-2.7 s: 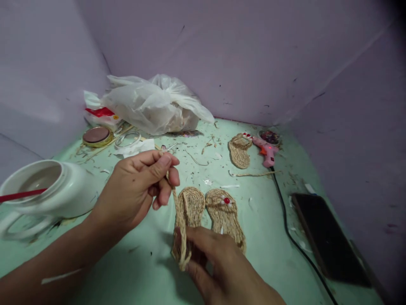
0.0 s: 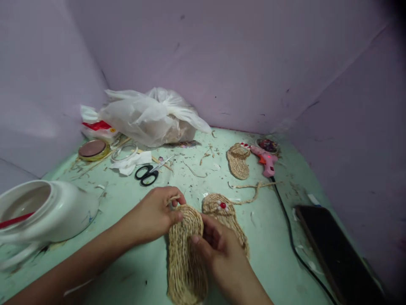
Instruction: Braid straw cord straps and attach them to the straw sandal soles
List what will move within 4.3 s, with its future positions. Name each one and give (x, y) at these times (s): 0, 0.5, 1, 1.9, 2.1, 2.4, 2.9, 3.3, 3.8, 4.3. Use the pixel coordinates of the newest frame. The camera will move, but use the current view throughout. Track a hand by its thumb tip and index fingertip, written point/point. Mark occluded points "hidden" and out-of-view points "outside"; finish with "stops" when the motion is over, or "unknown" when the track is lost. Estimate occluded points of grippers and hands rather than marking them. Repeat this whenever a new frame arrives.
plain straw sandal sole: (187, 256) (191, 254) (196, 257) (185, 254) (186, 257) (192, 251) (194, 245) (194, 244) (194, 249) (194, 249)
black-handled scissors: (152, 171) (156, 171) (165, 175) (174, 206) (174, 207) (179, 202) (184, 205) stops
length of straw cord: (173, 200) (131, 202) stops
left hand: (185, 213)/(185, 210) (154, 175)/(156, 176) (153, 183)/(160, 171) (169, 219)/(170, 217) (172, 218)/(172, 219) (179, 214)/(180, 213) (178, 218)/(182, 212) (178, 219)/(182, 210) (177, 221)/(179, 216) (177, 221)/(179, 216)
right hand: (190, 241)/(185, 216) (196, 230)/(194, 221) (203, 229)/(204, 225) (194, 267)/(194, 236) (186, 303)/(188, 261) (195, 287)/(194, 261) (200, 274)/(190, 269) (200, 280)/(190, 271) (205, 252)/(202, 234) (202, 246)/(199, 234)

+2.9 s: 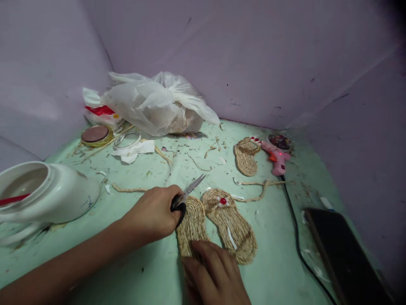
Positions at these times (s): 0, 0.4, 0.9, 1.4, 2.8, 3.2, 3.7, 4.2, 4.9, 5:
straw sandal with one red bead: (230, 225) (230, 225) (230, 225) (230, 225) (230, 225) (225, 218) (247, 154) (219, 132) (227, 129) (227, 129)
black-handled scissors: (184, 197) (186, 198) (186, 198) (186, 198) (177, 192) (178, 195) (178, 195) (179, 196) (178, 191) (179, 192)
left hand: (177, 210)/(181, 204) (177, 210)/(181, 202) (176, 212)/(178, 207) (176, 212)/(178, 207) (176, 203)/(177, 201) (176, 202)/(177, 202) (175, 202)/(177, 204) (175, 203)/(177, 204) (172, 201)/(176, 195) (171, 202)/(176, 194)
right hand: (195, 267)/(186, 261) (196, 272)/(186, 263) (202, 246)/(201, 227) (199, 240)/(197, 227) (247, 273)/(224, 241) (247, 242)/(228, 232) (264, 127)/(255, 123) (218, 127)/(222, 118) (260, 170)/(263, 174) (247, 164)/(255, 168)

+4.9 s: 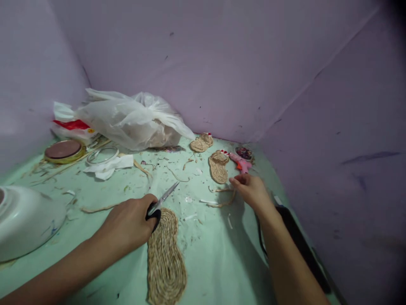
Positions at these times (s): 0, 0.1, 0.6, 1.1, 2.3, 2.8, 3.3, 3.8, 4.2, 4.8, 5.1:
straw sandal with three red beads: (219, 167) (219, 165) (219, 168) (195, 238) (198, 242) (197, 241) (197, 240) (207, 242) (108, 290) (112, 279) (121, 276)
black-handled scissors: (159, 204) (160, 205) (155, 193) (151, 186) (145, 187) (147, 189) (148, 192) (146, 190) (123, 173) (126, 176) (127, 175)
left hand: (152, 215)/(156, 209) (151, 216)/(156, 207) (156, 205)/(156, 198) (157, 201)/(153, 188) (151, 202)/(148, 190) (151, 206)/(149, 196) (150, 208)/(149, 198) (148, 206)/(147, 196) (130, 191)/(127, 176) (132, 192)/(130, 180) (132, 193)/(130, 180)
right hand: (230, 179)/(232, 182) (220, 174)/(226, 177) (215, 181)/(224, 178) (191, 266)/(204, 243) (195, 279)/(207, 256) (194, 275)/(205, 255) (195, 272)/(205, 254) (204, 271)/(213, 254) outside outside/(126, 302) outside/(139, 298)

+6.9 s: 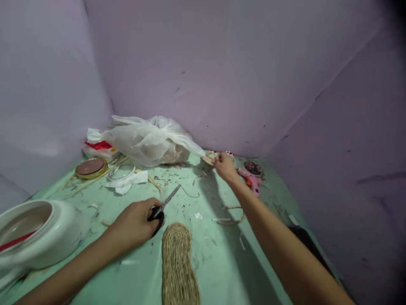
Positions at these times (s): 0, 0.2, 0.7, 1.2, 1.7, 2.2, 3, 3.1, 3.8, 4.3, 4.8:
plain straw sandal sole: (179, 267) (179, 267) (179, 267) (178, 276) (177, 288) outside outside outside (168, 292) (174, 290) (173, 288)
straw sandal with one red bead: (211, 159) (223, 177) (205, 265) (206, 264) (204, 266) (210, 285) (233, 265) (231, 266) (219, 271) (217, 258) (217, 258)
black-handled scissors: (161, 208) (162, 209) (169, 223) (171, 227) (168, 234) (168, 242) (168, 243) (166, 238) (172, 224) (171, 227) (168, 237)
left hand: (160, 217)/(162, 213) (163, 220)/(164, 213) (165, 234)/(169, 227) (167, 239)/(170, 230) (163, 248)/(159, 245) (163, 256)/(159, 252) (164, 255)/(160, 254) (163, 250)/(159, 249) (172, 238)/(171, 228) (169, 239)/(168, 227) (167, 246)/(167, 241)
right hand: (213, 156)/(214, 155) (238, 182)/(231, 182) (222, 291)/(213, 287) (218, 288)/(212, 285) (217, 292)/(216, 287) outside (250, 276)/outside unknown

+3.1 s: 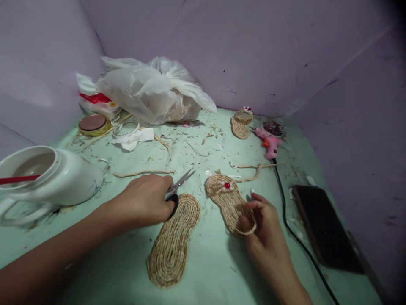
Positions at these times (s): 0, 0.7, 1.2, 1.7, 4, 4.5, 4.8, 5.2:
plain straw sandal sole: (173, 241) (178, 229) (184, 228) (183, 227) (194, 236) (191, 237) (198, 239) (202, 238)
straw sandal with one red bead: (243, 212) (228, 216) (233, 207) stops
black-handled scissors: (174, 189) (181, 178) (180, 181) (177, 189) hidden (156, 223) (161, 224) (169, 225)
left hand: (172, 199)/(169, 198) (180, 189)/(180, 182) (178, 190)/(176, 181) (176, 195)/(176, 192) unknown

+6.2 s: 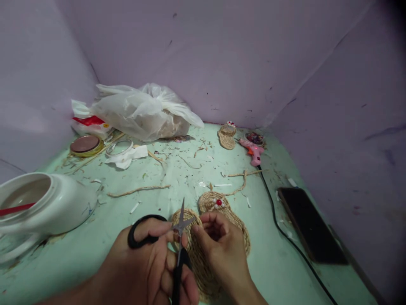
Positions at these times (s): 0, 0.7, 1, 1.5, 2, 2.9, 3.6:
plain straw sandal sole: (199, 256) (198, 253) (197, 246) (199, 249) (198, 249) (188, 244) (193, 241)
black-handled scissors: (176, 234) (183, 228) (179, 239) (184, 234) (182, 233) (179, 227) (181, 234)
left hand: (173, 222)/(192, 271) (175, 219)/(196, 243) (169, 229)/(191, 254) (181, 229)/(185, 272) (180, 228)/(189, 273) (171, 228)/(205, 256) (174, 238)/(205, 288)
right hand: (195, 224)/(197, 223) (193, 223)/(195, 222) (198, 219)/(201, 217) (200, 217)/(204, 215) (199, 218)/(204, 216) (194, 223)/(197, 222) (198, 218)/(205, 217)

